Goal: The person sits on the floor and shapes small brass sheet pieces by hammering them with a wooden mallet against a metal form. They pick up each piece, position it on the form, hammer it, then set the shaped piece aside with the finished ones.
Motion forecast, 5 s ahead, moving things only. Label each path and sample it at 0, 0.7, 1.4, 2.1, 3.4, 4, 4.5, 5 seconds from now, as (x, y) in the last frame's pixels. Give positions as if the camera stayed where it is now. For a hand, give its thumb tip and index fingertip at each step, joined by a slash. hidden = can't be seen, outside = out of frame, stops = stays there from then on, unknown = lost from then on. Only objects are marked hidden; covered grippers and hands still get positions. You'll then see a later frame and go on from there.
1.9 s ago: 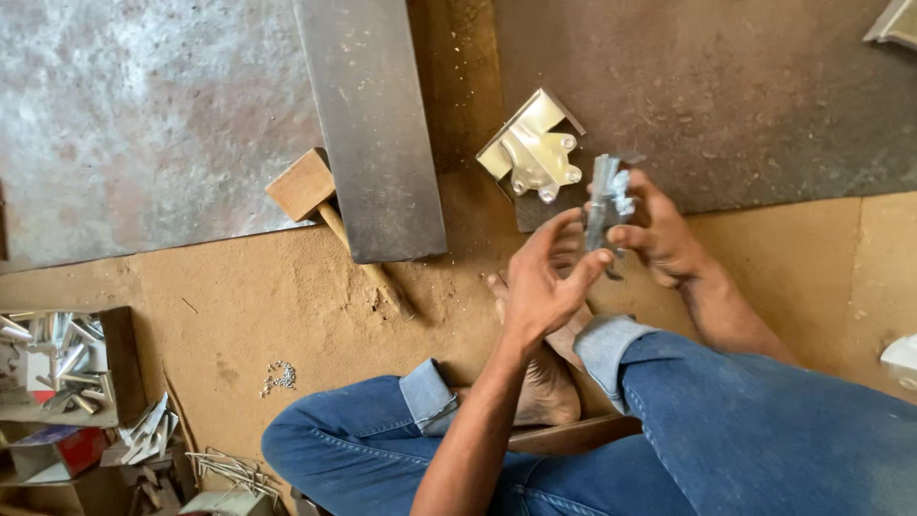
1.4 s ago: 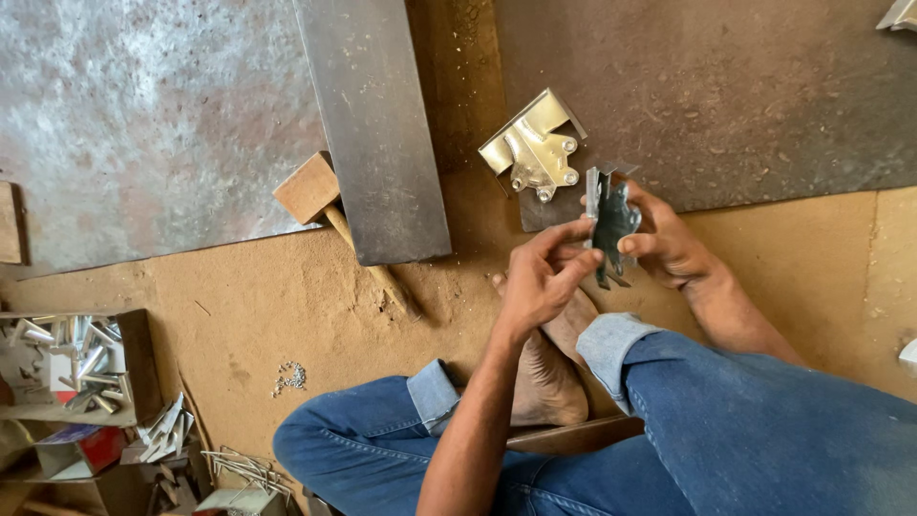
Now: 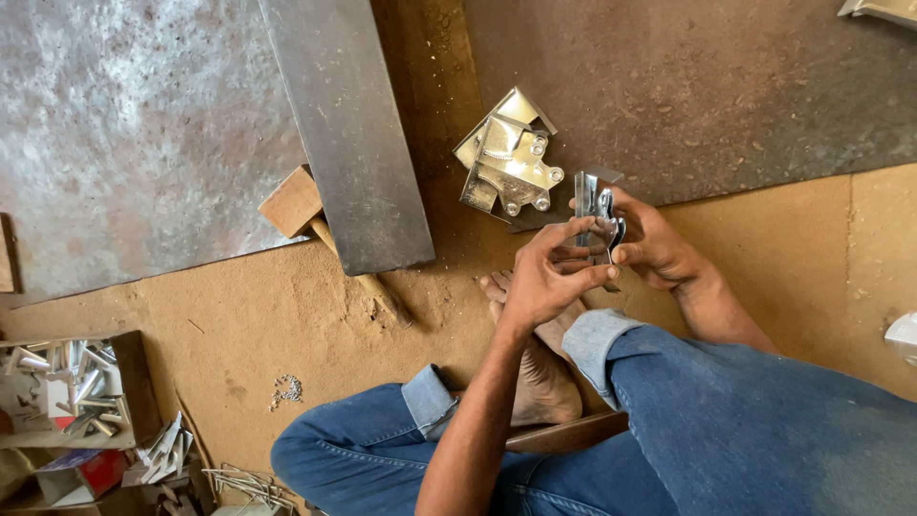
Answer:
wooden mallet: (318, 228) (318, 228) (318, 228) (331, 213) (402, 233) (398, 283) (398, 240) (392, 216)
embossed brass sheet piece: (603, 219) (644, 178) (762, 145) (467, 196) (470, 207) stops
embossed brass sheet piece: (592, 219) (621, 175) (645, 164) stops
left hand: (614, 274)/(599, 222) (682, 247)/(659, 201) (389, 302)/(374, 294) (396, 260)/(382, 254) (428, 324)/(394, 296) (433, 364)/(402, 340) (431, 333)/(404, 304) (426, 316)/(395, 286)
right hand: (615, 254)/(586, 196) (705, 177)/(665, 162) (755, 145)/(770, 130) (481, 199)/(484, 176) (475, 203)/(483, 190) (481, 202)/(489, 187) (482, 200)/(490, 187) (487, 207)/(493, 190)

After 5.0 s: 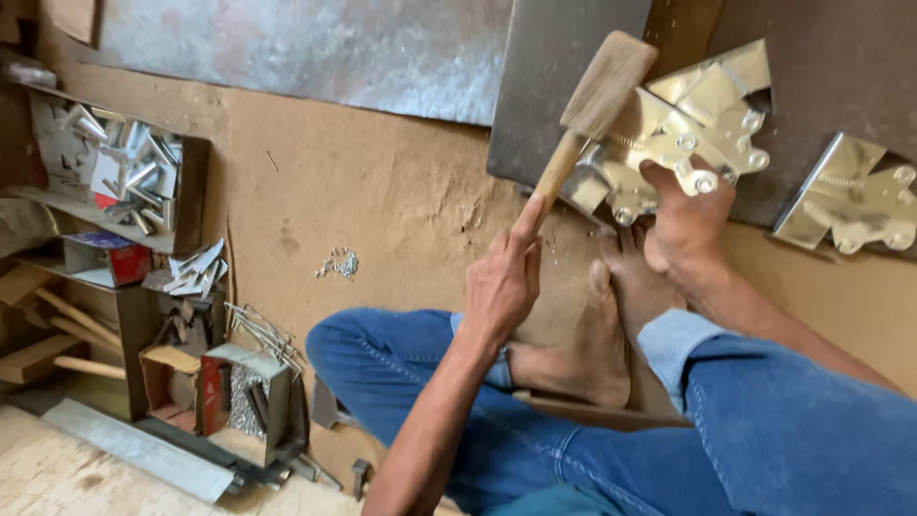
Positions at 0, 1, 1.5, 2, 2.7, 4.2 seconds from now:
wooden mallet: (579, 133) (566, 174) (579, 154) (600, 171) (536, 188) (532, 165)
embossed brass sheet piece: (638, 158) (641, 155) (636, 166) (654, 182) (635, 154) hidden
embossed brass sheet piece: (848, 196) (848, 196) (848, 196) (848, 196) (848, 196) (628, 160)
left hand: (536, 254)/(531, 210) (526, 276)/(519, 235) (540, 253)/(533, 208) (538, 255)/(532, 215) (503, 293)/(497, 254) (516, 273)/(498, 230)
right hand: (651, 168)/(663, 153) (651, 169)/(659, 160) (646, 176)/(652, 171) (650, 173)/(652, 169) (648, 168)/(654, 154) (649, 167)/(651, 157)

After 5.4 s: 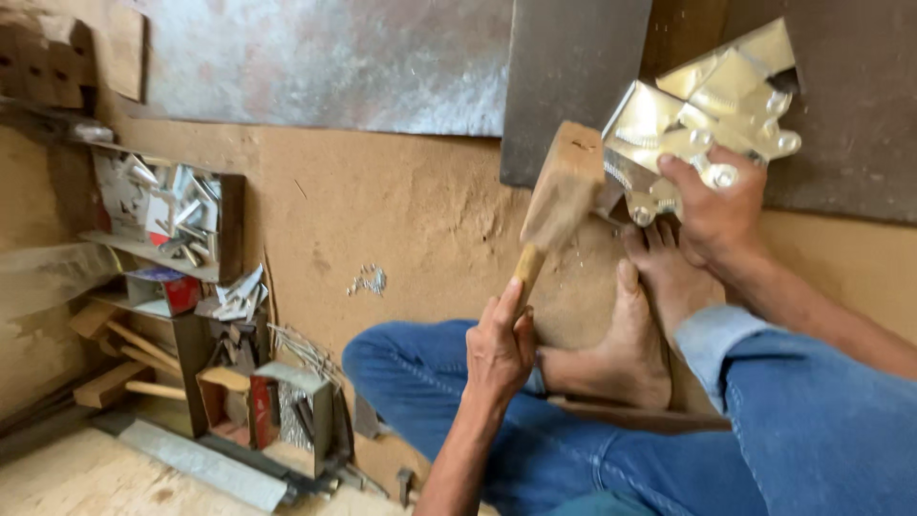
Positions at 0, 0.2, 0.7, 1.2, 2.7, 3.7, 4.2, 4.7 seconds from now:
wooden mallet: (545, 229) (547, 212) (583, 149) (562, 189) (648, 183) (550, 212) (573, 165) (534, 173)
embossed brass sheet piece: (659, 151) (659, 149) (651, 156) (654, 154) (599, 167) (646, 152) (647, 153) outside
left hand: (526, 312)/(516, 279) (530, 307)/(519, 273) (553, 260)/(543, 218) (536, 287)/(522, 250) (570, 263)/(567, 230) (527, 306)/(519, 273) (537, 265)/(530, 224) (522, 266)/(506, 224)
right hand: (665, 161)/(668, 155) (669, 156)/(670, 146) (667, 163)/(671, 155) (667, 160)/(666, 149) (673, 175)/(672, 167) (671, 161)/(681, 151) (661, 160)/(673, 155) outside

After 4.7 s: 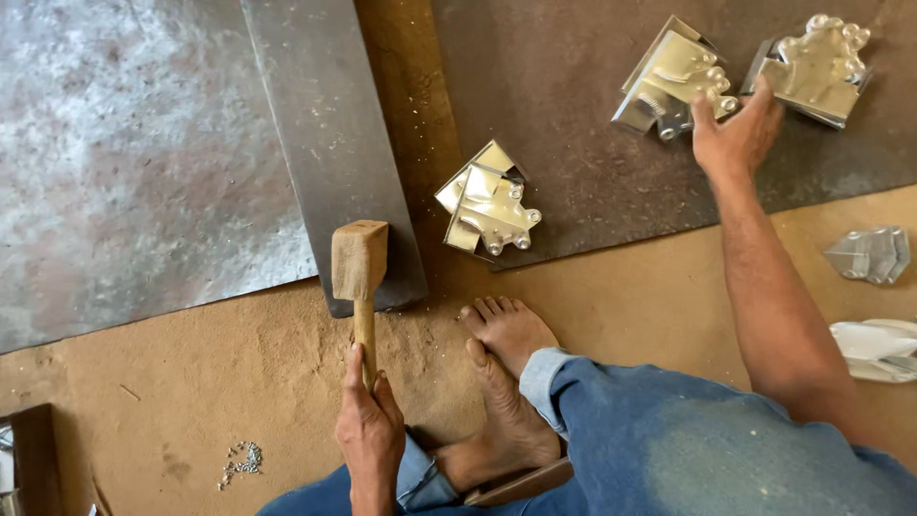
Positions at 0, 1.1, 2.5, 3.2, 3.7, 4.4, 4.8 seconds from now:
wooden mallet: (362, 294) (373, 284) (393, 299) (418, 298) (419, 334) (409, 253) (414, 330)
embossed brass sheet piece: (490, 214) (433, 254) (425, 257) (428, 257) (395, 267) (391, 266) (386, 270)
left hand: (382, 378)/(352, 346) (402, 375)/(368, 345) (410, 390)/(387, 361) (416, 373)/(390, 346) (418, 403)/(389, 385) (424, 356)/(393, 326) (418, 403)/(391, 377)
right hand: (698, 102)/(745, 76) (463, 249)/(466, 235) (462, 246)/(465, 237) (468, 244)/(470, 235) stops

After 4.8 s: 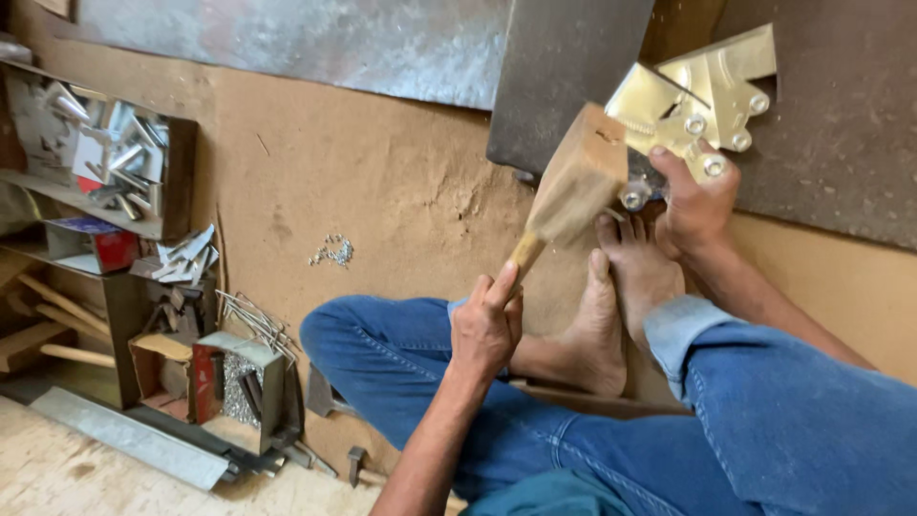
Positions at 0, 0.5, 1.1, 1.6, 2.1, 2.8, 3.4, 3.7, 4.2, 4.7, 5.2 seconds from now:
wooden mallet: (552, 218) (603, 151) (557, 184) (508, 193) (506, 199) (529, 174) (569, 151) (543, 184) (557, 177) (593, 135) (552, 190)
embossed brass sheet piece: (724, 85) (724, 85) (724, 85) (724, 85) (725, 88) (653, 143) (661, 140) (660, 141) (658, 139) (658, 152) (653, 146)
embossed brass sheet piece: (656, 132) (666, 153) (656, 143) (766, 140) (894, 137) stops
left hand: (518, 289)/(510, 253) (549, 242)/(545, 196) (521, 268)/(512, 230) (490, 279)/(477, 242) (492, 280)/(479, 244) (510, 274)/(497, 233) (525, 256)/(521, 214) (509, 281)/(503, 243) (517, 273)/(513, 235) (534, 233)/(534, 186) (508, 271)/(504, 235)
right hand: (662, 151)/(666, 138) (653, 161)/(653, 153) (655, 152)/(660, 143) (792, 159)/(809, 147) (717, 129)/(750, 123) (654, 162)/(659, 149) (653, 151)/(647, 146) (653, 150)/(652, 142) stops

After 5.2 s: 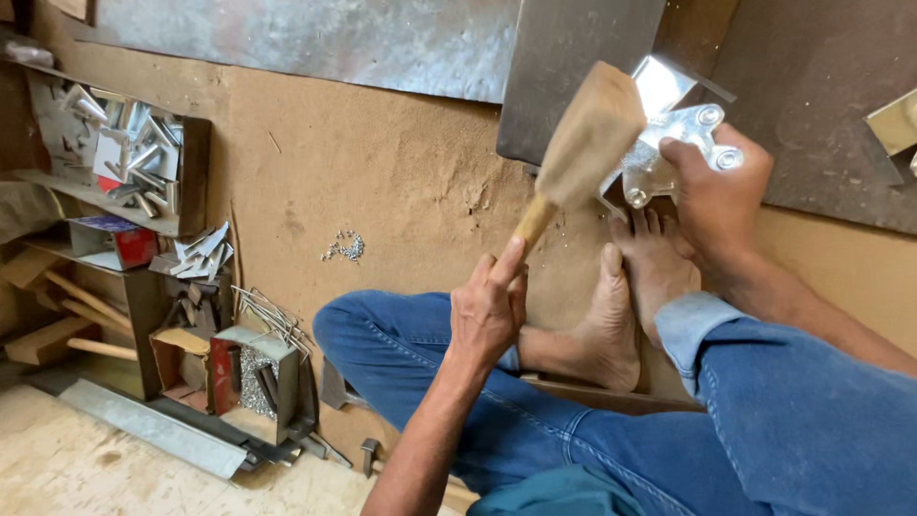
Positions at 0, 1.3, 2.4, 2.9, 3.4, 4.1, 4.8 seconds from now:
wooden mallet: (562, 183) (605, 100) (541, 188) (419, 227) (453, 182) (596, 107) (513, 113)
embossed brass sheet piece: (663, 136) (648, 140) (649, 134) (649, 123) (572, 112) (632, 90) (690, 84)
left hand: (517, 266)/(513, 230) (555, 225)/(555, 174) (502, 272)/(496, 236) (448, 301)/(426, 276) (476, 277)/(443, 243) (565, 221)/(548, 183) (508, 224)/(488, 179)
right hand: (670, 142)/(670, 136) (668, 154)/(665, 143) (657, 152)/(662, 135) (700, 162)/(688, 146) (579, 156)/(586, 64) (618, 127)/(649, 40) (696, 119)/(773, 29)

